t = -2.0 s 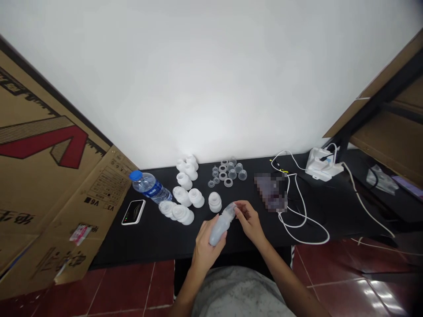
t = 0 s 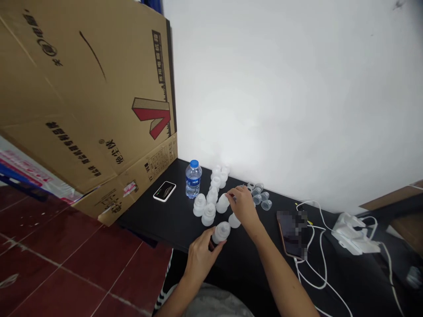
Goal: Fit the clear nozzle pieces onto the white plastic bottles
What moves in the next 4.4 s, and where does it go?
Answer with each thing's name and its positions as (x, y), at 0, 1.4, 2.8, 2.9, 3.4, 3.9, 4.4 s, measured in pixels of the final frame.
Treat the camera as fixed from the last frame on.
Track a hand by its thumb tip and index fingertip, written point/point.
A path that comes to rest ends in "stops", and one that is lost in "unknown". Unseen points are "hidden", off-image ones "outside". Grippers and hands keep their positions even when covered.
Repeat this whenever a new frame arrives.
white plastic bottle: (219, 236) (218, 231) (218, 222) stops
white plastic bottle: (234, 221) (233, 214) (237, 235) stops
clear plastic cap: (223, 230) (220, 227) (220, 218) stops
clear plastic cap: (266, 204) (266, 204) (266, 204) (266, 204) (266, 217) (258, 219) (255, 222)
left hand: (222, 239)/(219, 230) (221, 236)/(211, 245) (246, 244)/(242, 231) (242, 243)/(240, 231) (242, 243)/(239, 230) stops
right hand: (229, 191)/(227, 196) (248, 204)/(246, 207) (262, 216)/(264, 212) (262, 215)/(265, 206) (271, 216)/(269, 215) (264, 221)/(258, 214) (260, 220)/(256, 217)

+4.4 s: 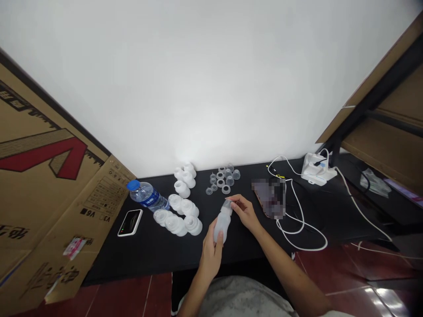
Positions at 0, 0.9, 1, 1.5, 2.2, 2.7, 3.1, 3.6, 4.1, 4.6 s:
white plastic bottle: (222, 225) (224, 212) (221, 209) (201, 210) stops
clear plastic cap: (227, 206) (228, 207) (223, 204) (200, 207) stops
clear nozzle tip: (209, 191) (209, 191) (209, 191) (209, 191) (214, 202) (226, 210) (226, 210) (225, 199) stops
clear screw ring: (226, 189) (226, 189) (226, 189) (226, 189) (226, 189) (226, 189) (230, 197) (231, 192) (234, 192) (231, 195)
left hand: (219, 231)/(219, 218) (220, 234)/(220, 219) (223, 239)/(225, 226) (223, 241)/(228, 239) (224, 240)/(229, 238) (226, 236)/(227, 228) (224, 233)/(226, 222) (228, 210)/(233, 200) (222, 202)/(227, 196) (222, 199)/(222, 197)
right hand: (232, 203)/(228, 201) (226, 215)/(232, 194) (222, 211)/(224, 194) (214, 205)/(209, 195) (218, 201)/(213, 198) (227, 199)/(223, 190) (231, 198)/(228, 196) (234, 194)/(228, 192) (235, 193)/(233, 190) (231, 196)/(231, 191)

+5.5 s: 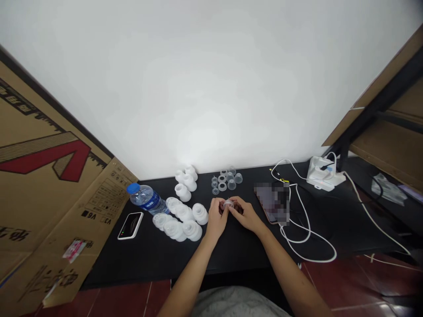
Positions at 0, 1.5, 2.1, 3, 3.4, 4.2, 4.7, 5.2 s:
clear nozzle tip: (226, 203) (234, 203) (235, 204) (231, 206) (225, 206) (227, 200) stops
left hand: (227, 204)/(227, 204) (235, 210)/(235, 209) (235, 212)/(238, 210) (229, 208)/(230, 205) (226, 204)/(222, 202) (228, 203)/(231, 205) (225, 201)/(231, 203) (229, 203)/(232, 203)
right hand: (230, 207)/(228, 202) (236, 205)/(237, 204) (236, 205)/(239, 206) (233, 209)/(227, 200) (232, 205)/(228, 202) stops

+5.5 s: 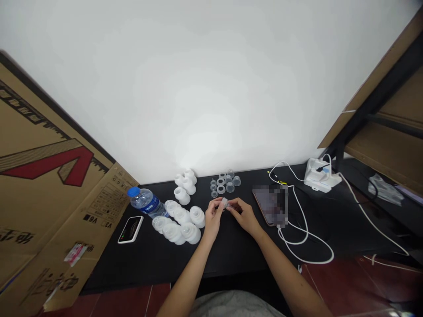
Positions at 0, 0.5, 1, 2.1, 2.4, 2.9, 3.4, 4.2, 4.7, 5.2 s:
white plastic bottle: (182, 195) (182, 195) (182, 195) (182, 195) (182, 195) (182, 195) (182, 195) (200, 189) (232, 185) (223, 192)
left hand: (223, 203)/(225, 206) (224, 203)/(225, 207) (222, 202)/(225, 205) (228, 207)/(230, 207) (228, 206)/(230, 208) (229, 206)/(231, 209) (223, 201)/(227, 205) (226, 204)/(228, 202) (223, 203)/(231, 203) (231, 209)/(228, 210)
right hand: (228, 207)/(228, 206) (229, 207)/(228, 204) (230, 204)/(231, 207) (232, 208)/(231, 208) (232, 209)/(231, 209) (234, 206)/(234, 208) (215, 194)/(211, 192) (205, 191)/(209, 188) (235, 197)/(239, 199) (231, 200)/(232, 201)

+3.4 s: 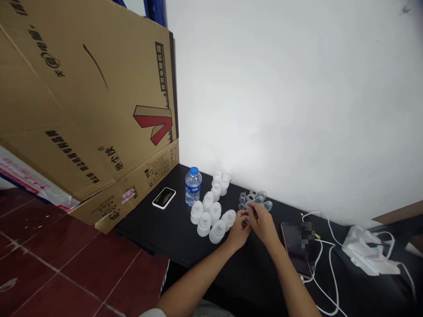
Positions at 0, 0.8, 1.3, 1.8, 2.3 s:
white plastic bottle: (215, 193) (236, 196) (266, 209) (254, 210) (248, 213)
clear nozzle tip: (253, 222) (251, 222) (257, 223) (258, 225) (261, 233)
clear screw ring: (253, 224) (251, 223) (255, 222) (258, 225) (261, 233)
left hand: (255, 220)/(255, 224) (255, 223)/(256, 223) (255, 222)/(260, 225) (261, 231)/(255, 231) (256, 222)/(254, 220)
right hand: (250, 209)/(246, 205) (244, 201)/(245, 200) (269, 223)/(270, 226) (264, 223)/(262, 224) (266, 224)/(262, 228)

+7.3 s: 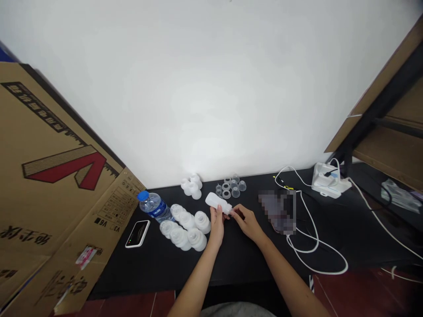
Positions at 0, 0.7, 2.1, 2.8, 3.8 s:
clear plastic cap: (235, 192) (235, 192) (239, 202) (241, 206) (235, 206)
clear nozzle tip: (232, 212) (236, 212) (230, 224) (232, 205) (233, 206)
left hand: (219, 206)/(221, 204) (224, 207)/(225, 204) (217, 204)/(222, 201) (215, 204)/(214, 198) (217, 204)/(217, 197)
right hand: (232, 212)/(233, 215) (230, 214)/(231, 209) (238, 203)/(235, 193) (246, 204)/(248, 207) (239, 210)/(241, 207)

